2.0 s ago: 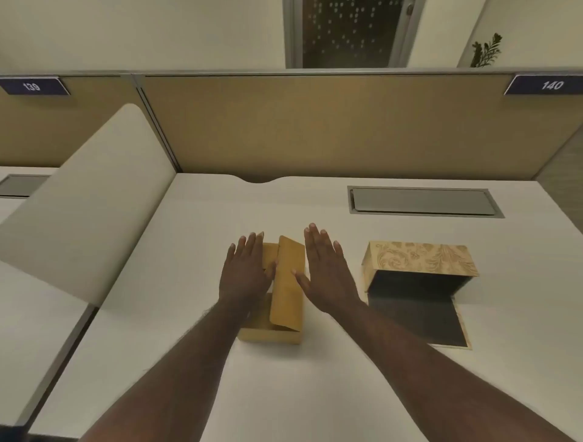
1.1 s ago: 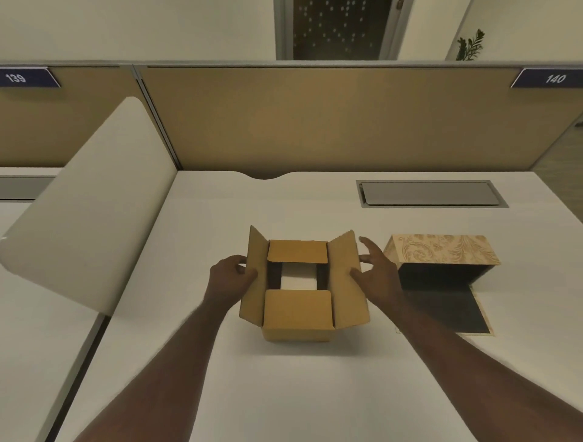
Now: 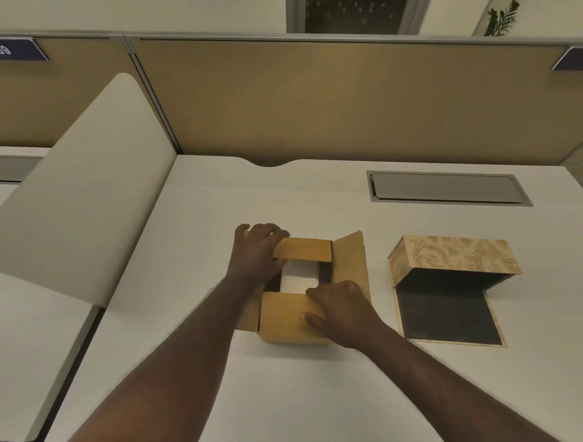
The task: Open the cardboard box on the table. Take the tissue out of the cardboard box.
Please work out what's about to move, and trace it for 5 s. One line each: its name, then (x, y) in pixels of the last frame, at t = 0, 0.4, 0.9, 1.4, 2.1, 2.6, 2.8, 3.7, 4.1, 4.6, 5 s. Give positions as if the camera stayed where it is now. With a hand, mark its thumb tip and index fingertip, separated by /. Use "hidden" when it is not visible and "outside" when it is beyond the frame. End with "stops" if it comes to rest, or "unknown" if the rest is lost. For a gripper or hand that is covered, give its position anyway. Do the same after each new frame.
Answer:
left hand: (283, 262)/(284, 238) (281, 230)/(289, 225) (279, 237)/(291, 226) (297, 253)/(283, 232) (297, 270)/(287, 287) (303, 268)/(288, 286) (301, 268)/(289, 286) (300, 262)/(293, 285) (306, 258)/(291, 285) (301, 255)/(297, 276) (300, 253)/(296, 269)
right hand: (302, 311)/(308, 299) (305, 346)/(310, 328) (326, 364)/(322, 356) (297, 281)/(318, 270) (301, 276)/(301, 290) (307, 279)/(301, 288) (304, 276)/(297, 288) (303, 278)/(299, 289) (303, 278)/(300, 289) (300, 270)/(292, 277) (298, 268)/(291, 274)

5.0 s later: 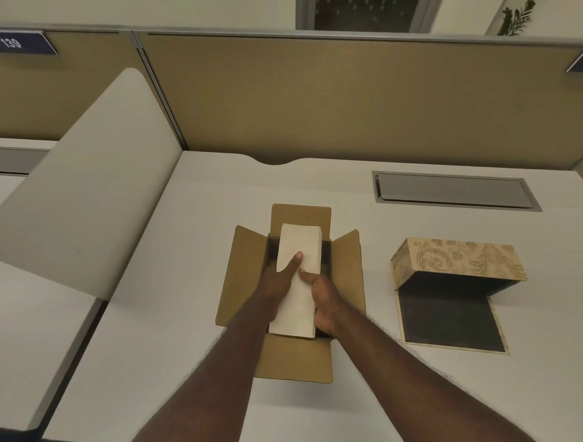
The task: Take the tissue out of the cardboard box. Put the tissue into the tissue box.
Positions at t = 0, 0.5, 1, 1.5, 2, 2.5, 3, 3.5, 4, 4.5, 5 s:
stack of white tissues: (297, 280) (304, 270) (339, 256) (443, 289) (505, 332) (488, 324) (461, 320) (452, 316) (447, 305) (440, 302) (442, 301)
left hand: (301, 253)/(297, 269) (304, 249)/(307, 257) (343, 235)/(339, 241) (494, 282)/(460, 280) (565, 361)/(535, 362) (512, 357)/(464, 336) (452, 323)/(418, 304) (451, 314)/(407, 295) (446, 306)/(403, 290) (438, 303)/(407, 291) (440, 301)/(407, 290)
right hand: (299, 268)/(292, 274) (304, 250)/(294, 258) (349, 235)/(334, 243) (489, 278)/(460, 273) (561, 326)/(525, 319) (540, 324)/(514, 314) (536, 329)/(511, 317) (514, 331)/(503, 329) (509, 315)/(508, 319) (499, 305)/(496, 308) (497, 304)/(494, 305)

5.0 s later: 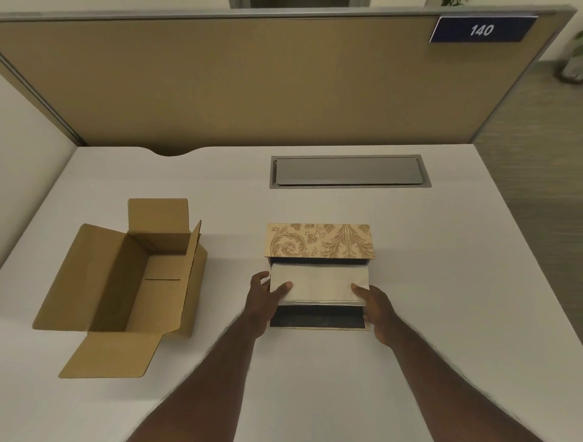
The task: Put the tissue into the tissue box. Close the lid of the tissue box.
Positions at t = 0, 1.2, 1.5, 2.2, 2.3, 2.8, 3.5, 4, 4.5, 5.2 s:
floral patterned tissue box: (320, 257) (320, 257) (319, 253) (319, 261) (319, 263) (319, 270) (317, 277) (318, 280) (318, 283) (319, 291)
left hand: (293, 285)/(272, 276) (287, 278)/(262, 255) (281, 284)/(280, 242) (283, 283)/(275, 238) (285, 281)/(274, 239) (286, 286)/(268, 242) (291, 305)/(271, 249) (290, 308)/(273, 258) (288, 314)/(270, 273) (288, 322)/(272, 286)
right hand: (352, 283)/(352, 284) (346, 278)/(371, 264) (347, 281)/(358, 236) (346, 282)/(364, 238) (347, 282)/(366, 241) (355, 289)/(369, 244) (346, 307)/(365, 252) (343, 311)/(363, 262) (342, 320)/(364, 277) (342, 324)/(361, 287)

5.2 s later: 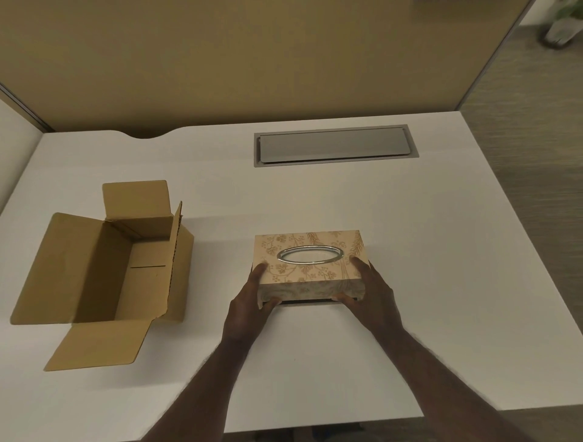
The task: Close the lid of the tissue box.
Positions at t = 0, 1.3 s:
right hand: (335, 298)/(352, 259) (335, 309)/(353, 273)

